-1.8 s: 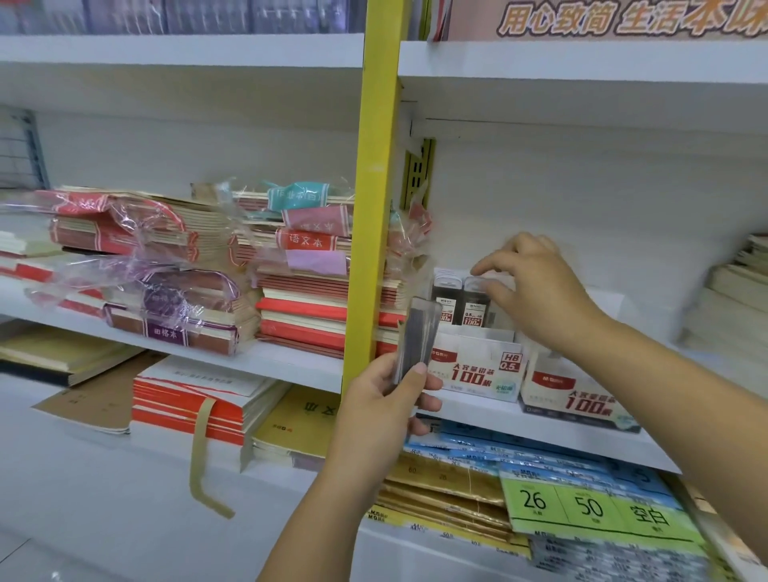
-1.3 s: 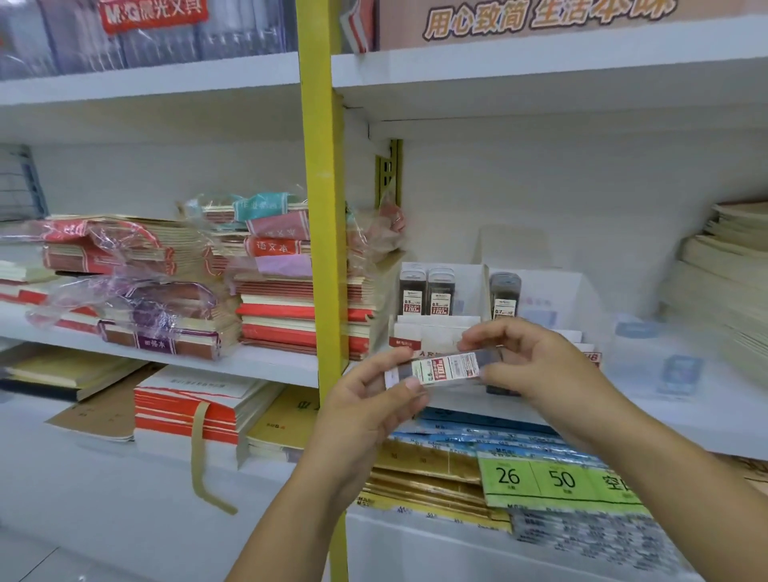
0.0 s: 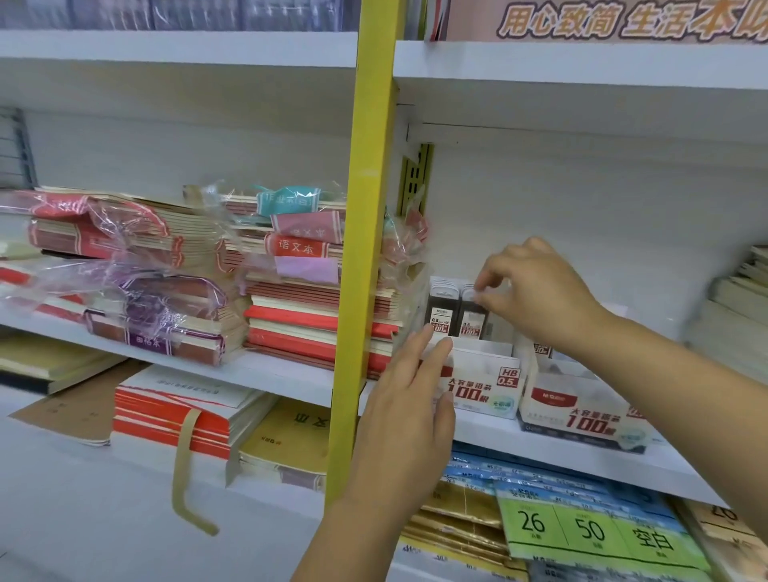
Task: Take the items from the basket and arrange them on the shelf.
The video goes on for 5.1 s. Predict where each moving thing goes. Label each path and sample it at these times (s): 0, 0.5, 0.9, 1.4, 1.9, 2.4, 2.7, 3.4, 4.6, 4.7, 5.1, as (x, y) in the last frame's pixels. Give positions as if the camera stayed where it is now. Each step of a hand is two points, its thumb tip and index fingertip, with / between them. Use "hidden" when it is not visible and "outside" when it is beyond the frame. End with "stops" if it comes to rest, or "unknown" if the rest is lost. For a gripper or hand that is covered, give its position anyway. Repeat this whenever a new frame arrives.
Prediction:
pencil lead case with white cap: hidden hidden hidden hidden hidden outside (511, 543) (522, 464) (501, 302) (501, 299) (503, 308)
pencil lead case with white cap: hidden hidden hidden hidden hidden outside outside (503, 476) (415, 350) stops
pencil lead case with white cap: hidden hidden hidden hidden hidden outside (477, 571) (466, 474) (379, 365) stops
left hand: (452, 385)/(451, 328) outside outside outside outside outside outside/(529, 575) (525, 508)/(514, 476) (434, 378)/(424, 360) stops
right hand: (468, 290)/(472, 281) (559, 581)/outside outside outside outside outside outside/(518, 552) (511, 476)/(545, 396) (505, 273)/(500, 256) (506, 269)/(499, 253) (500, 274)/(498, 271)

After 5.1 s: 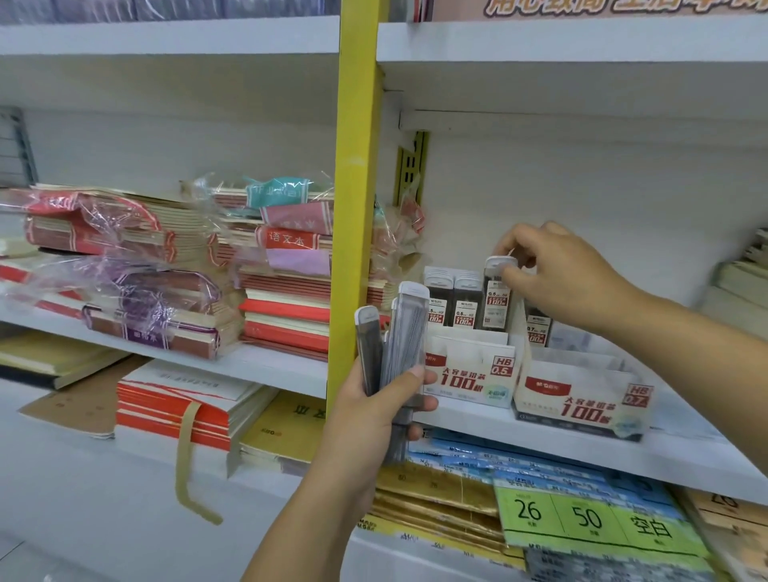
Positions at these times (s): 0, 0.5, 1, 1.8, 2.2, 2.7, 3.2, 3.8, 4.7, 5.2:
pencil lead case with white cap: (497, 298) (499, 316) hidden hidden (496, 320) hidden hidden hidden hidden hidden
pencil lead case with white cap: (407, 338) (412, 343) (437, 348) (486, 361) (507, 282) (495, 310) (496, 303) (498, 292) hidden hidden
pencil lead case with white cap: hidden hidden (417, 355) (428, 366) (412, 353) (417, 348) (460, 358) (487, 333) (471, 304) (471, 304)
pencil lead case with white cap: hidden hidden hidden hidden hidden (398, 373) (421, 397) (404, 386) (426, 393) (469, 365)
pencil lead case with white cap: (370, 353) (374, 358) (390, 364) (393, 367) (377, 355) (375, 354) (394, 365) (386, 358) (397, 358) (402, 370)
left hand: (421, 367)/(412, 349) (429, 373)/(419, 355) (455, 385)/(436, 368) (457, 385)/(448, 377) (419, 365)/(431, 351) (420, 362)/(426, 348) (439, 366)/(453, 360) (444, 370)/(443, 365) (440, 368)/(448, 351) (469, 399)/(458, 383)
right hand: (493, 263)/(492, 260) (489, 286)/(484, 280) (452, 299)/(441, 284) (499, 316)/(493, 298) (517, 257)/(513, 242) (498, 271)/(494, 262) (477, 327)/(467, 298) (508, 308)/(505, 289) (470, 309)/(449, 295) (500, 329)/(488, 306)

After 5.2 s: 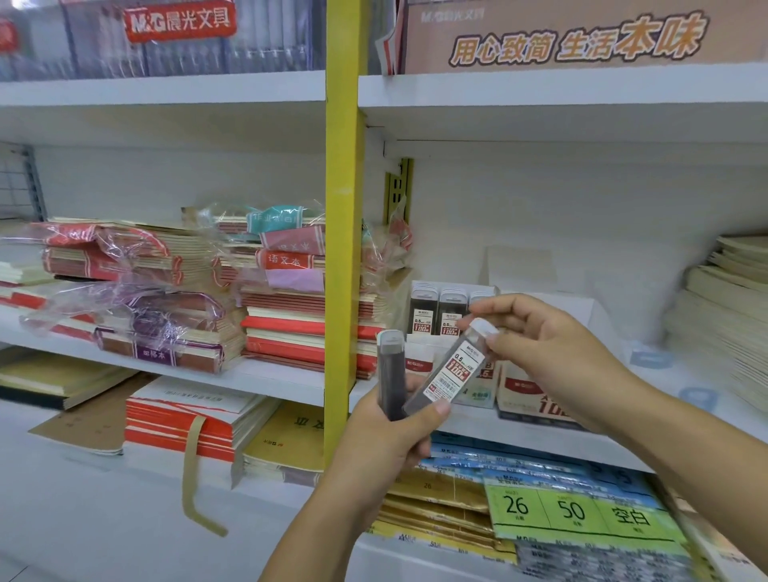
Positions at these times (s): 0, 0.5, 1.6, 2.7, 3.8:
pencil lead case with white cap: (454, 370) (504, 287) (480, 317) stops
pencil lead case with white cap: (391, 376) (402, 367) (438, 371) (428, 293) (419, 315)
left hand: (451, 399)/(443, 385) (408, 372)/(414, 377) (429, 381)/(435, 343) (423, 390)/(407, 327) outside
right hand: (477, 335)/(465, 314) (521, 254)/(521, 245) (454, 339)/(435, 331) (434, 264)/(426, 252) outside

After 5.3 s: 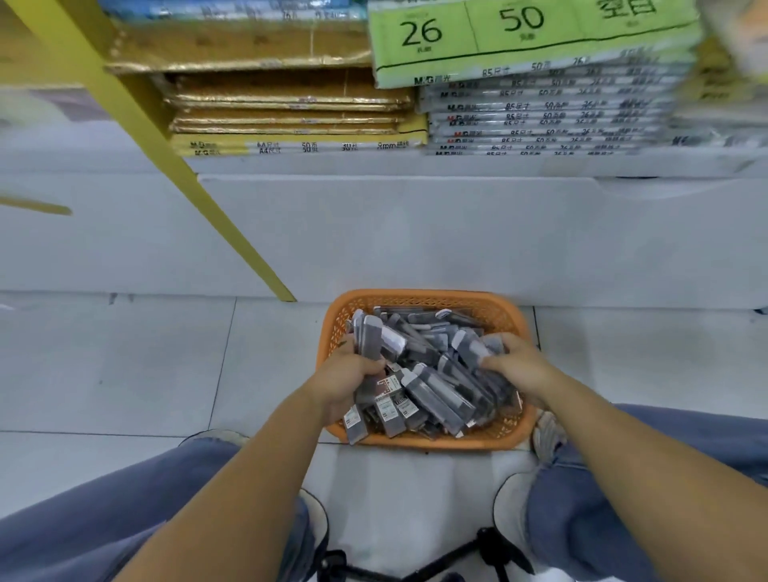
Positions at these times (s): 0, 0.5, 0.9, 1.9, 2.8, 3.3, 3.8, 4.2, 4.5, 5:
pencil lead case with white cap: (478, 360) (433, 234) outside outside hidden hidden hidden hidden hidden hidden
pencil lead case with white cap: (371, 346) (383, 279) (275, 22) outside outside outside outside hidden hidden outside
left hand: (383, 367)/(382, 349) (438, 276)/(445, 258) (425, 1)/outside outside outside outside unknown
right hand: (475, 364)/(477, 346) (426, 243)/(422, 216) unknown

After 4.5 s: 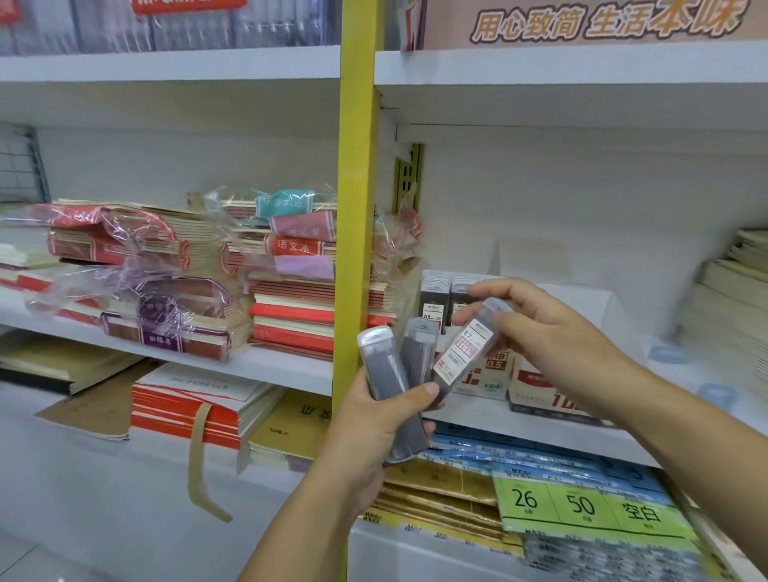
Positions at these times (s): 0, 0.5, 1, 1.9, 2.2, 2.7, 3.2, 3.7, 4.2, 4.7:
pencil lead case with grey cap: (466, 348) (487, 271) (544, 303) (535, 315) stops
pencil lead case with grey cap: (418, 360) (405, 355) (447, 355) (509, 351) (525, 340) (586, 290) (567, 301) (560, 321) stops
pencil lead case with white cap: (390, 389) (374, 379) (411, 379) (428, 392) (440, 390) (459, 382) (471, 383) (484, 379) (521, 388) (542, 394)
pencil lead case with grey cap: hidden hidden hidden (449, 377) (451, 380) (453, 385) (455, 390) (461, 390) (491, 411) (493, 407)
left hand: (440, 391)/(416, 356) (411, 376)/(405, 354) (451, 376)/(444, 353) (484, 385)/(483, 372) (486, 376)/(497, 385) (490, 397)/(491, 367) (482, 380)/(488, 363) (485, 375)/(497, 362) (540, 415)/(525, 393) (543, 412)/(525, 389)
right hand: (483, 302)/(464, 290) (512, 240)/(507, 222) (550, 276)/(549, 263) (522, 317)/(512, 306) (547, 310)/(536, 286) (595, 265)/(598, 251) (571, 271)/(573, 260) (559, 290)/(552, 267) (537, 369)/(532, 344) (560, 361)/(559, 344)

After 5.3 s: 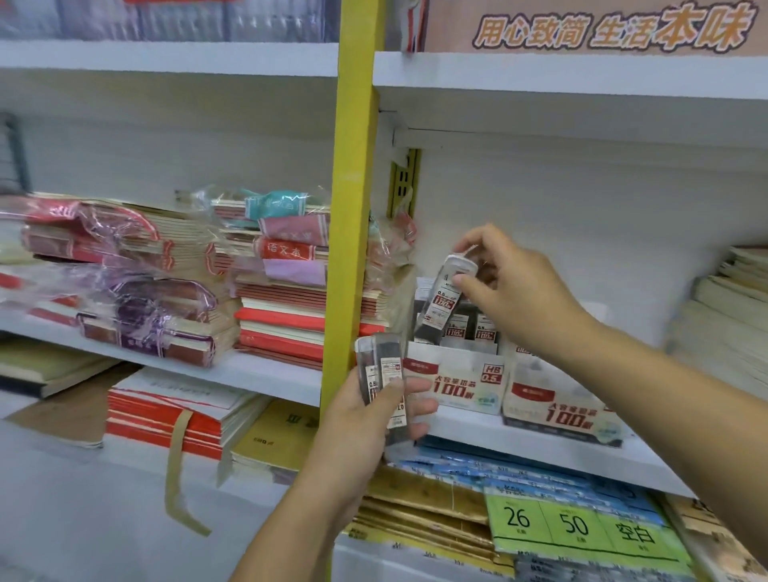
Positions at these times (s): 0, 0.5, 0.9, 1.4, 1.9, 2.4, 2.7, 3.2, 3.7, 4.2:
pencil lead case with white cap: (443, 300) (429, 316) (429, 316) (429, 316) (429, 316) (429, 316) (429, 316) hidden hidden hidden
pencil lead case with grey cap: (394, 390) (404, 391) (436, 363) (446, 382) (578, 304) (569, 339) (573, 331) (573, 331) (573, 331) hidden
pencil lead case with white cap: (370, 384) (376, 394) (368, 395) (371, 388) (435, 393) (459, 403) (493, 411) (446, 304) (427, 329) hidden
left hand: (403, 374)/(416, 369) (413, 380)/(418, 366) (416, 388)/(415, 362) (400, 358)/(416, 373) (445, 371)/(466, 367) (471, 410)/(478, 390) (500, 418)/(510, 405) (437, 385)/(404, 323) (423, 420)/(426, 378) outside
right hand: (450, 274)/(451, 252) (423, 314)/(411, 305) (466, 347)/(465, 328) (446, 403)/(415, 296) (582, 290)/(584, 266) (556, 324)/(539, 309) (501, 380)/(493, 348) (451, 282)/(458, 265) (459, 316)/(443, 285) outside

